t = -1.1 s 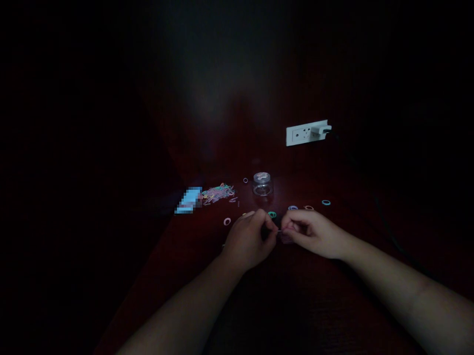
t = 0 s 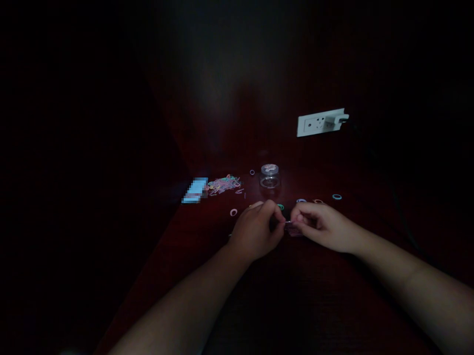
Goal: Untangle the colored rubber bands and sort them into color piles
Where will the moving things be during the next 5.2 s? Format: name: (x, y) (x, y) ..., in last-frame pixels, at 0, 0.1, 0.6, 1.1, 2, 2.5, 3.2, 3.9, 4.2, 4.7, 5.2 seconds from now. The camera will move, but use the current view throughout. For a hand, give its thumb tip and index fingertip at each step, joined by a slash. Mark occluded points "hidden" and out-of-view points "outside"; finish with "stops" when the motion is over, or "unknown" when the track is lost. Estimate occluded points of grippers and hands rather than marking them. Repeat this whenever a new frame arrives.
left hand: (281, 223)/(280, 221) (281, 223)/(280, 221) (282, 223)/(283, 221) (282, 222)/(282, 221) (285, 223)/(284, 222) (281, 223)/(282, 222) (280, 223)/(282, 221) (280, 223)/(282, 222) (258, 205)/(259, 204) (231, 197)/(236, 194) (231, 198)/(237, 194)
right hand: (292, 226)/(297, 229) (292, 226)/(297, 229) (292, 223)/(293, 223) (295, 219)/(296, 224) (294, 226)/(294, 226) (303, 221)/(304, 224) (298, 227)/(297, 227) (297, 223)/(296, 226) (297, 218)/(296, 223) stops

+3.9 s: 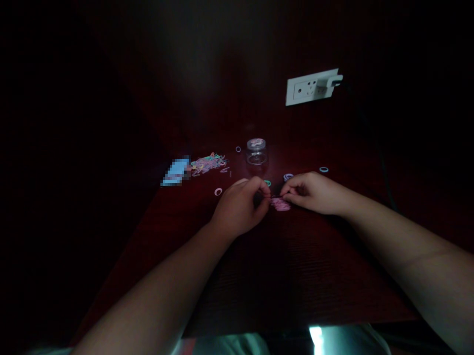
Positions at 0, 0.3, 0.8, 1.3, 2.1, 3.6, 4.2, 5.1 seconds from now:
purple rubber band: hidden hidden hidden hidden (226, 175) (250, 172) (277, 182) (276, 185)
left hand: (266, 198)/(268, 197) (242, 181)/(243, 180) (215, 177)/(222, 173) (216, 177)/(222, 173) (222, 178)/(227, 172) (242, 180)/(250, 172) (260, 195)/(283, 181) (269, 197)/(269, 187)
right hand: (283, 197)/(282, 200) (284, 193)/(282, 198) (282, 190)/(284, 198) (283, 189)/(287, 197) (282, 190)/(287, 199) (280, 190)/(280, 193) (275, 195)/(279, 196) (278, 188)/(281, 194)

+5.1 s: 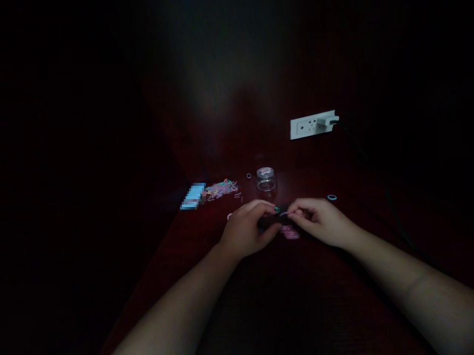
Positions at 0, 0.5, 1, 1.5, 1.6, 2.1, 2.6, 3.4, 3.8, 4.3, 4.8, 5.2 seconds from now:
purple rubber band: (284, 213) (283, 219) (283, 221) stops
left hand: (278, 225)/(278, 215) (278, 222)/(280, 218) (276, 224)/(277, 226) (277, 226)/(278, 227) (276, 226)/(278, 227) (276, 226)/(277, 228) (278, 228)/(280, 229) (276, 230)/(278, 230) (279, 229)/(281, 226) (279, 227)/(282, 223) (276, 222)/(276, 223) (280, 226)/(280, 225)
right hand: (287, 216)/(290, 222) (286, 223)/(287, 226) (287, 223)/(288, 226) (284, 229)/(286, 232) (284, 227)/(287, 231) (287, 226)/(287, 224) (283, 230)/(285, 232) (286, 224)/(290, 230) (284, 225)/(289, 231) (286, 224)/(287, 229) (290, 216)/(290, 219) (287, 223)/(290, 229)

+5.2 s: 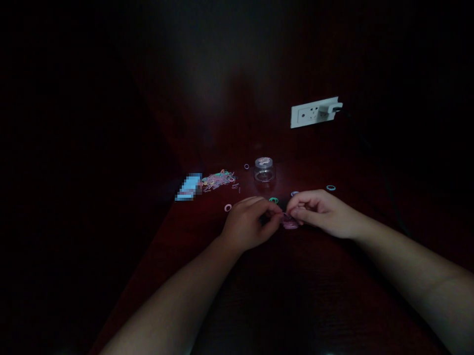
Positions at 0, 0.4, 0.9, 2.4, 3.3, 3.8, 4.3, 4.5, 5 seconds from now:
purple rubber band: (285, 213) (286, 214) (287, 214) (317, 204) (324, 207) (323, 207) hidden hidden hidden
right hand: (288, 213)/(290, 219) (287, 218)/(290, 219) (289, 213)/(292, 215) (321, 203)/(321, 205) (328, 203)/(327, 205) (329, 207)/(327, 207) stops

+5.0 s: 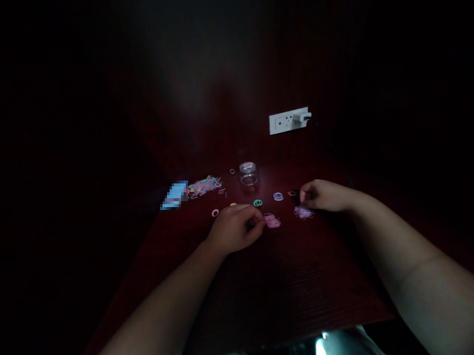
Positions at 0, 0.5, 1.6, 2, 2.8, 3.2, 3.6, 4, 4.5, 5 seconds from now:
light pink rubber band: hidden hidden (219, 193) (218, 192) (258, 202) (262, 211) stops
left hand: (261, 222)/(261, 224) (206, 189)/(209, 190) (215, 196)/(218, 192) (215, 194)/(218, 193) (253, 203)/(253, 201) (257, 210)/(258, 206) (257, 215)/(260, 210) (258, 213)/(259, 213) stops
right hand: (303, 206)/(304, 206) (290, 191)/(300, 195) (283, 189)/(296, 197) (277, 195)/(290, 203) (265, 209)/(263, 204) (264, 212)/(266, 215) (264, 215)/(268, 218) (265, 216)/(264, 213) (265, 214)/(266, 215) (267, 214)/(268, 216)

